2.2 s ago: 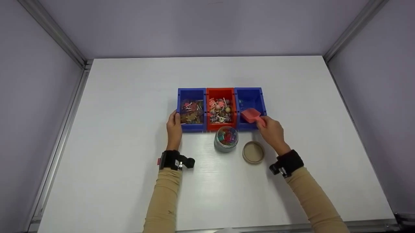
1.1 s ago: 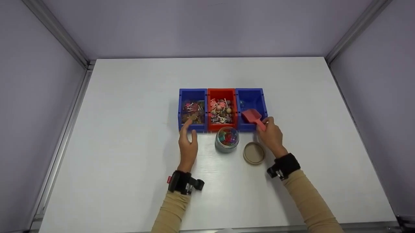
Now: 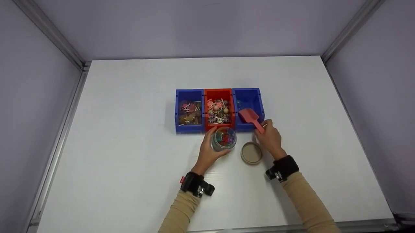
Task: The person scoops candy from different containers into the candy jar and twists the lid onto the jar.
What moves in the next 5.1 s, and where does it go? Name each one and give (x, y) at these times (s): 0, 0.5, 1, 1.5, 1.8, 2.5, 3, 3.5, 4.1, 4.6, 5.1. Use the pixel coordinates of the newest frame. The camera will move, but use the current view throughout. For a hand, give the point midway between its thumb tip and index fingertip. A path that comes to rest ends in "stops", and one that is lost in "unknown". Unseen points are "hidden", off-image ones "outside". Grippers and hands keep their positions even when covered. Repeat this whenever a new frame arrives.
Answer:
beige round jar lid: (252, 153) (252, 153) (252, 153) (250, 151) (249, 151) (250, 145) (251, 142) (248, 135) (235, 133) (226, 136) (225, 137)
right hand: (259, 127) (261, 132) (257, 144) (248, 149) (246, 150) (248, 141) (251, 135) (252, 128) (238, 130) (229, 135) (226, 136)

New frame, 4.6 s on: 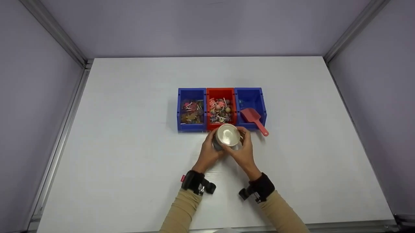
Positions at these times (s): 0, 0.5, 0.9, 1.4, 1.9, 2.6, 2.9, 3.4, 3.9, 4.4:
right hand: (230, 134) (228, 136) (228, 135) (228, 135) (226, 133) (225, 133) (222, 135) (224, 137) (224, 135) (221, 132)

